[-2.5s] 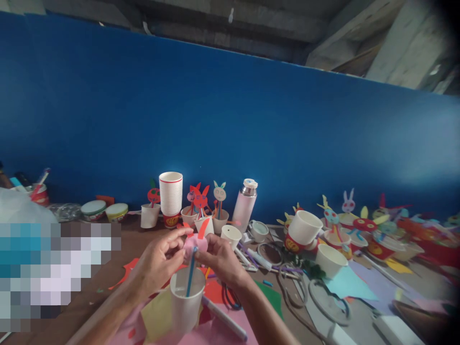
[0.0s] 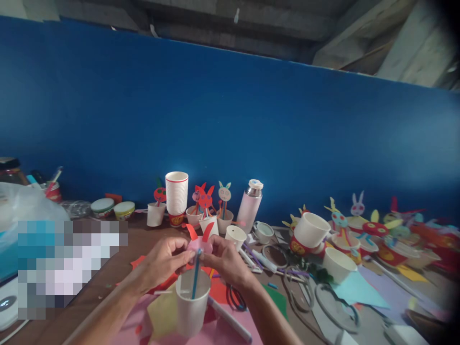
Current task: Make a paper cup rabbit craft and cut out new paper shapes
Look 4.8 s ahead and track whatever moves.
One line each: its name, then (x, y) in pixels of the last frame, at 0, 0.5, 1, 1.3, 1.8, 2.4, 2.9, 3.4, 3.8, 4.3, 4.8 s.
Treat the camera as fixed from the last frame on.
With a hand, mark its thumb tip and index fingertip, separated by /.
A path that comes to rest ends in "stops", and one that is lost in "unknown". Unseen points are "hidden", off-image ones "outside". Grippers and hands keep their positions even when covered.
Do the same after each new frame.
left hand: (197, 250)/(194, 263) (195, 249)/(190, 261) (197, 246)/(195, 262) (195, 248)/(189, 262) (197, 252)/(195, 261) (195, 252)/(193, 263) (192, 257)/(198, 260) (196, 254)/(195, 259) (199, 252)/(195, 258) (196, 248)/(194, 254) (197, 250)/(197, 254)
right hand: (198, 258)/(208, 255) (197, 255)/(199, 252) (198, 252)/(204, 253) (198, 253)/(201, 252) (198, 252)/(203, 252) (197, 253)/(203, 252) (199, 252)/(203, 252) (196, 255)/(204, 253) (194, 255)/(202, 250) (197, 261)/(199, 249) (199, 251)/(199, 253)

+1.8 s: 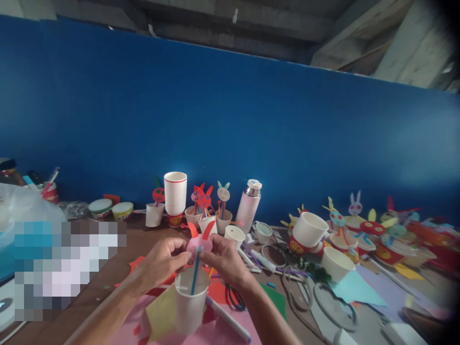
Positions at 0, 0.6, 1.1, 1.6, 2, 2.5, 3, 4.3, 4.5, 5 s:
paper cup craft with pink rabbit head: (193, 289) (193, 290) (193, 290) (191, 291) (190, 292) (188, 293) stops
left hand: (195, 252)/(194, 262) (194, 253)/(192, 263) (191, 258)/(197, 260) (195, 255)/(194, 260) (198, 252)/(194, 259) (195, 249)/(193, 254) (196, 251)/(196, 254) (196, 253)/(184, 264) (198, 255)/(189, 264) (197, 251)/(184, 263)
right hand: (197, 253)/(202, 253) (196, 254)/(202, 253) (198, 252)/(202, 252) (195, 256)/(203, 254) (193, 256)/(201, 251) (196, 261)/(198, 250) (198, 252)/(198, 254) (198, 256)/(200, 261) (198, 257)/(202, 262) (196, 255)/(199, 263)

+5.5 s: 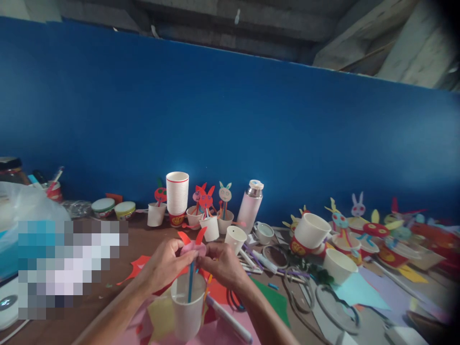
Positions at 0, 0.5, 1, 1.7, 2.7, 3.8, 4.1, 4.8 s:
paper cup craft with pink rabbit head: (188, 293) (193, 289) (190, 289) (190, 287) (180, 313) (194, 287) (197, 287) (195, 273)
left hand: (198, 250)/(188, 262) (199, 252)/(189, 261) (199, 252)/(195, 262) (200, 252)/(197, 258) (189, 296)/(191, 303) (198, 261)/(206, 262) (205, 261)/(208, 259) (199, 249)/(199, 252)
right hand: (199, 259)/(197, 266) (200, 254)/(206, 264) (199, 254)/(199, 264) (201, 250)/(204, 263) (197, 303)/(184, 258) (199, 253)/(197, 248) (196, 254)/(197, 251) (206, 243)/(201, 245)

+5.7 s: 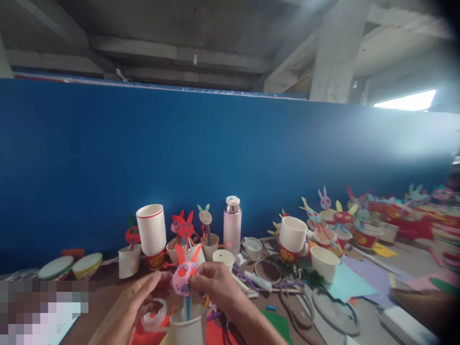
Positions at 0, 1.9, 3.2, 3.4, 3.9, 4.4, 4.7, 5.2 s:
paper cup craft with pink rabbit head: (188, 314) hidden (173, 325) (152, 317) (132, 309) (106, 307) (101, 308) (110, 306)
right hand: (191, 280)/(192, 288) (195, 323)/(188, 322) outside (201, 339)/(195, 326) (210, 316)/(212, 328) outside (224, 331)/(229, 338) outside

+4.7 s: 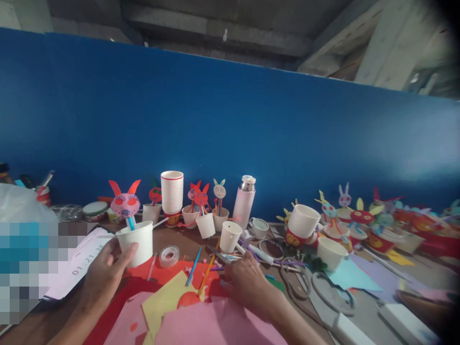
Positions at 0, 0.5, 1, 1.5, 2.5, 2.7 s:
paper cup craft with pink rabbit head: (134, 235) (140, 235) (155, 243) (160, 246) (136, 233) (130, 231)
round red paper cutout: (188, 301) (188, 301) (184, 305) (195, 282) (201, 285) (200, 288)
left hand: (137, 240)/(135, 240) (143, 243)/(141, 241) (156, 252)/(152, 249) (161, 255)/(159, 249) (143, 243)/(138, 238) (136, 241)/(132, 236)
right hand: (226, 279)/(230, 285) (200, 319)/(205, 320) (190, 310)/(190, 300) (203, 280)/(203, 295) (206, 282)/(201, 281) (204, 290)/(196, 289)

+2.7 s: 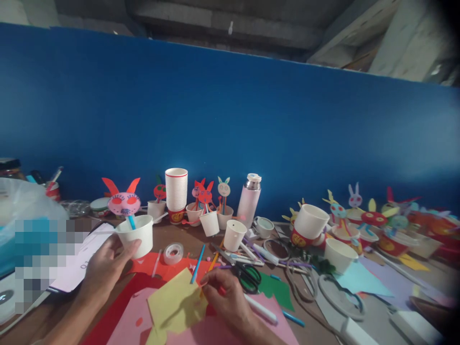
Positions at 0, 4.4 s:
paper cup craft with pink rabbit head: (134, 228) (155, 219)
left hand: (140, 237)/(137, 232) (155, 224)/(156, 224)

